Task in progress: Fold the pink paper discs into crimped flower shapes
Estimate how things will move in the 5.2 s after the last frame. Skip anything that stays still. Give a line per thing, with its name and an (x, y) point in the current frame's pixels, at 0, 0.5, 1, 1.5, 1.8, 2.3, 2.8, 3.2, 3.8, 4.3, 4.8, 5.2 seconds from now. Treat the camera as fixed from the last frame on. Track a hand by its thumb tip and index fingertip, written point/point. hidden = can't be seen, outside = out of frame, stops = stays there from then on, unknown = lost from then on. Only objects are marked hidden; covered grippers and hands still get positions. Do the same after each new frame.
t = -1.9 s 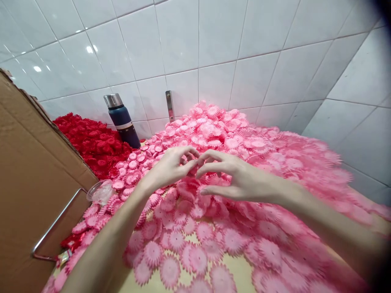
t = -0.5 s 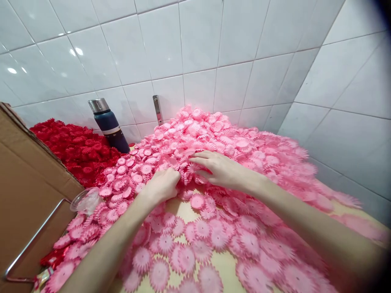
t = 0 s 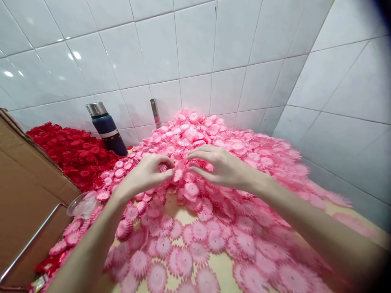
pink crimped paper flower: hidden hidden (187, 172) (190, 169) (194, 169) (201, 173) (210, 206) (204, 199) (200, 199) (196, 197) (198, 196) (195, 195)
left hand: (171, 174)/(176, 176) (176, 171)/(177, 173) (188, 175)/(182, 182) (159, 190)/(156, 169) (196, 184)/(192, 167) (208, 181)/(209, 178) (212, 201)/(216, 211) (209, 208)/(204, 189) (210, 210)/(193, 192) (202, 198)/(196, 206) (199, 198)/(200, 206) (197, 196)/(197, 202)
right hand: (191, 170)/(185, 164) (188, 176)/(191, 174) (193, 178)/(190, 154) (191, 175)/(194, 178) (197, 174)/(194, 180) (207, 184)/(207, 180) (220, 177)/(233, 183) (215, 198)/(218, 201) (205, 206)/(202, 209) (203, 201)/(207, 206) (204, 200)/(207, 201) (196, 204)/(205, 199)

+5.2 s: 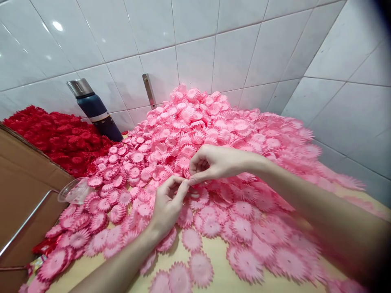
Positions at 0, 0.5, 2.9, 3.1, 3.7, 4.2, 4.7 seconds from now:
pink crimped paper flower: hidden hidden hidden hidden (188, 169) (189, 192) (189, 195)
left hand: (190, 181)/(191, 187) (191, 187)/(190, 198) unknown
right hand: (188, 190)/(199, 185) (198, 186)/(204, 184) (196, 159)/(221, 160) (196, 161)/(214, 164) (198, 185)/(202, 190) (204, 175)/(206, 181) (200, 204)/(202, 205)

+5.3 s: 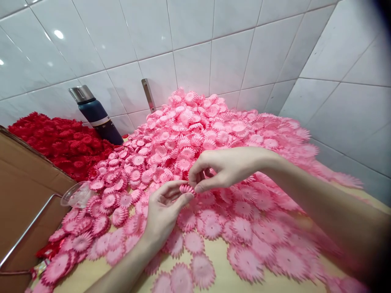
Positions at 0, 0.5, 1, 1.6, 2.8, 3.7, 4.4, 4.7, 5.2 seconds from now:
pink crimped paper flower: (187, 190) (187, 187) (189, 188) (189, 187) (186, 188) (183, 188) (180, 188) stops
left hand: (193, 192)/(188, 182) (190, 189)/(191, 174) (191, 190)/(192, 175) (185, 188)/(183, 182) (182, 190)/(184, 202) (178, 189)/(177, 202) (171, 191)/(175, 204) (177, 187)/(183, 197) (180, 190)/(186, 198)
right hand: (199, 193)/(198, 197) (194, 191)/(192, 196) (195, 191)/(194, 198) (197, 185)/(199, 193) (193, 183)/(200, 187) (195, 176)/(203, 179) (207, 134)/(215, 132) (184, 184)/(187, 186) (183, 193)/(189, 193)

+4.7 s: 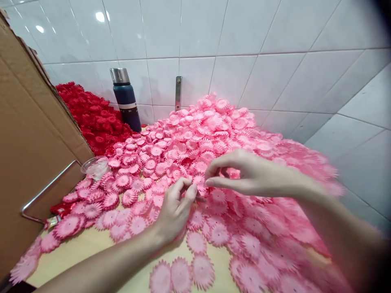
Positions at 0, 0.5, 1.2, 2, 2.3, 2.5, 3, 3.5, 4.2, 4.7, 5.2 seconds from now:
pink crimped paper flower: (199, 186) (198, 186) (203, 187) (205, 191) (206, 193) (208, 191) (201, 189) (199, 190) (207, 197) (208, 194) (206, 193)
left hand: (197, 183)/(199, 194) (199, 188)/(201, 197) (197, 189)/(197, 199) (200, 196)/(197, 205) (201, 197)/(199, 207) (200, 195)/(198, 205) (207, 191)/(197, 206) (202, 192)/(192, 206) (201, 194)/(194, 211) (201, 192)/(201, 210) (203, 189)/(199, 207)
right hand: (208, 183)/(208, 186) (203, 190)/(207, 193) (213, 183)/(217, 187) (208, 190)/(214, 191) (211, 185)/(211, 188) (214, 181)/(213, 185) (210, 190)/(213, 195) (203, 199)/(214, 196) (212, 191)/(228, 191) (215, 187)/(234, 182) (213, 186)/(228, 182)

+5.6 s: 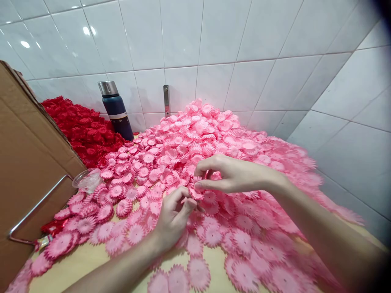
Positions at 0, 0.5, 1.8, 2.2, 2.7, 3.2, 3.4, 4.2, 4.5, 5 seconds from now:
pink crimped paper flower: hidden hidden hidden hidden (203, 169) (220, 208) (216, 205) (216, 198) (209, 192) (198, 194)
left hand: (195, 197)/(193, 208) (193, 192)/(195, 207) (143, 141)/(141, 138) (142, 130)/(137, 126) (203, 165)/(200, 153) (223, 204)/(213, 197) (218, 198)/(213, 198) (221, 202)/(216, 206) (207, 190)/(198, 197) (196, 198)/(192, 190)
right hand: (196, 188)/(202, 189) (196, 199)/(204, 195) (214, 183)/(215, 178) (211, 181)/(212, 180) (205, 184)/(208, 185) (230, 222)/(226, 215) (224, 219)/(222, 214) (222, 209)/(220, 209) (224, 203)/(225, 203) (229, 202)/(227, 204)

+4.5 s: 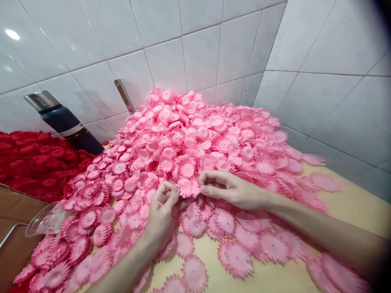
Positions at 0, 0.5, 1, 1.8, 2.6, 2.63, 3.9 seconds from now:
pink crimped paper flower: (185, 188) (174, 194) (174, 202) (174, 205) (176, 207) (176, 207) (173, 205)
pink serrated paper disc: hidden (194, 190) (194, 196) (199, 201) (199, 201) stops
left hand: (182, 187)/(177, 197) (173, 199)/(167, 193) (196, 196)/(191, 205) (200, 201)/(196, 206) (198, 201)/(196, 207) (198, 201)/(197, 207) (195, 197)/(194, 204)
right hand: (200, 196)/(204, 194) (204, 194)/(204, 195) (198, 202)/(197, 201) (202, 206)/(201, 207) (198, 202)/(203, 206) (199, 202)/(203, 206) (198, 208)/(202, 213)

